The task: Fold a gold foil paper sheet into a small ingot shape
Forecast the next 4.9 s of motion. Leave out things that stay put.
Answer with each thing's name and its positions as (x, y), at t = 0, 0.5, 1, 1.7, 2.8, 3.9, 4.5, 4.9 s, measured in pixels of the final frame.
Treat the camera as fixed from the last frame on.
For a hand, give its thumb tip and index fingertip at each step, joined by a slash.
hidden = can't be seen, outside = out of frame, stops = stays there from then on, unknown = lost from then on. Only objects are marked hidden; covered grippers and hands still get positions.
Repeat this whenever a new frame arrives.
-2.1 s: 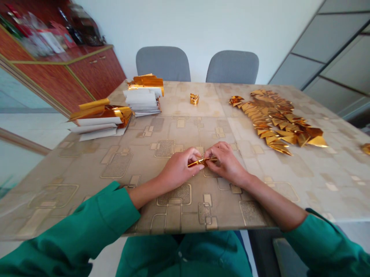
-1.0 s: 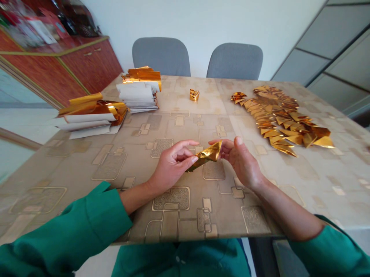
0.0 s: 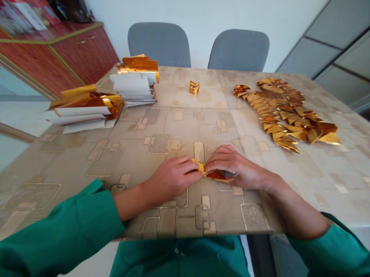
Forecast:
gold foil paper piece: (204, 170) (201, 168) (198, 159) (191, 157) (187, 155) stops
left hand: (197, 177)/(201, 176) (197, 181)/(200, 180) (188, 163)/(195, 164) (190, 156)/(192, 155) (194, 159)/(197, 161) (190, 155)/(191, 155) stops
right hand: (211, 178)/(205, 177) (205, 174)/(207, 175) (206, 168)/(202, 169) (206, 172)/(200, 167) (193, 167)/(197, 164) (195, 164)/(201, 158) stops

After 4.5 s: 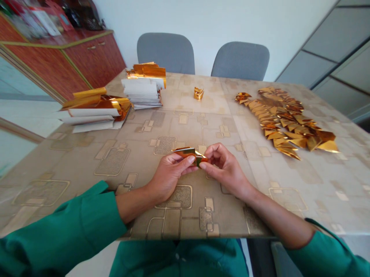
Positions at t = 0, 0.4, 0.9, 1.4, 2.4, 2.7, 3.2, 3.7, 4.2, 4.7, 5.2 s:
gold foil paper piece: (193, 156) (194, 156) (193, 157) (194, 156) (195, 157) (199, 152) (198, 153) (200, 158) (201, 160) (202, 167) (198, 162)
left hand: (196, 157)/(198, 157) (199, 157)/(198, 158) (199, 158)/(199, 158) (200, 159)/(199, 159) (200, 161)/(195, 156) (193, 155)/(189, 143) (195, 163)/(201, 164) (197, 164)/(198, 166) (199, 159)/(194, 158) (200, 161)/(196, 164) (194, 153)/(188, 157)
right hand: (200, 164)/(207, 158) (199, 167)/(206, 159) (201, 164)/(204, 155) (200, 163)/(204, 158) (198, 170)/(203, 156) (202, 164)/(211, 151) (204, 163)/(209, 151) (211, 153)/(209, 149) (204, 157)/(206, 162) (204, 158)/(205, 162) (210, 161)/(201, 153)

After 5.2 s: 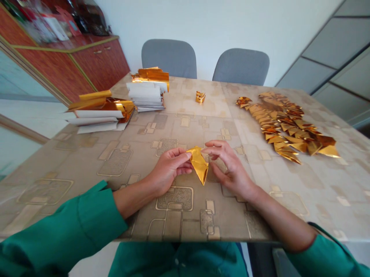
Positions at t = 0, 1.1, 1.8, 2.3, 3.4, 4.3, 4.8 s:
gold foil paper piece: (199, 164) (200, 165) (201, 165) (199, 158) (202, 161) (201, 160) (202, 157)
left hand: (195, 155)/(190, 159) (200, 161)/(192, 162) (200, 162)/(193, 163) (199, 161)/(192, 163) (203, 165)/(199, 166) (204, 166)/(199, 165) (199, 162)/(195, 162)
right hand: (211, 163)/(202, 155) (203, 177)/(196, 171) (201, 177)/(194, 175) (202, 169)/(202, 167) (207, 159)/(209, 167) (203, 162)/(208, 166) (205, 165)/(210, 160)

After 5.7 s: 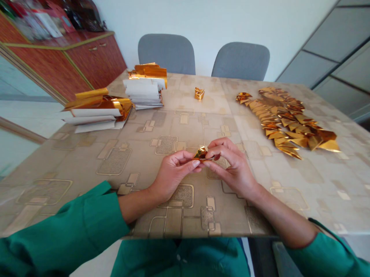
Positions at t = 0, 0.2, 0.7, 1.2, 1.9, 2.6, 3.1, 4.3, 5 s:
left hand: (201, 162)/(198, 161) (203, 164)/(200, 163) (203, 166)/(199, 164) (203, 162)/(198, 165) (201, 160)/(195, 162) (199, 159)/(195, 161) (199, 158)/(196, 158) (199, 157)/(195, 155) (199, 154)/(197, 151)
right hand: (206, 161)/(207, 159) (206, 159)/(205, 161) (203, 162)/(202, 166) (206, 162)/(207, 165) (205, 162)/(207, 150) (206, 159)/(207, 158) (206, 160)/(210, 155) (206, 159)/(208, 161) (205, 159)/(206, 162)

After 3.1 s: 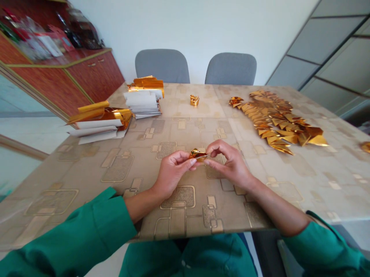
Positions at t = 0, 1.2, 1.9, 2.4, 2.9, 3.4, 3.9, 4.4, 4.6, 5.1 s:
gold foil paper piece: (198, 155) (199, 153) (200, 151) (201, 151) (200, 153) (201, 164) (202, 169) (205, 174) (204, 169) (202, 163)
left hand: (198, 160)/(195, 160) (198, 158)/(194, 157) (198, 156)/(195, 153) (199, 157)/(197, 158) (199, 158)/(195, 160) (198, 162)/(204, 160) (200, 163)/(207, 164) (201, 167)/(206, 169) (201, 165)/(203, 170) (198, 161)/(193, 168)
right hand: (204, 161)/(207, 156) (204, 159)/(206, 161) (203, 160)/(204, 163) (203, 160)/(207, 162) (204, 160)/(208, 165) (206, 159)/(210, 172) (207, 163)/(212, 172) (210, 163)/(212, 173) (209, 161)/(211, 169) (207, 159)/(218, 170)

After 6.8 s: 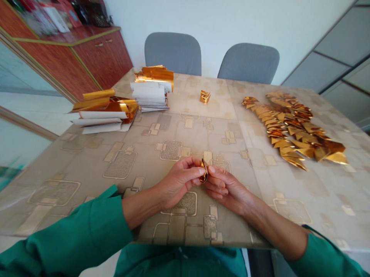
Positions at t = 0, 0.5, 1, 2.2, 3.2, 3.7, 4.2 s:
left hand: (209, 171)/(203, 169) (208, 169)/(201, 170) (207, 170)/(204, 167) (204, 172)/(207, 162) (201, 168)/(207, 159) (207, 172)/(208, 167) (206, 167)/(206, 163)

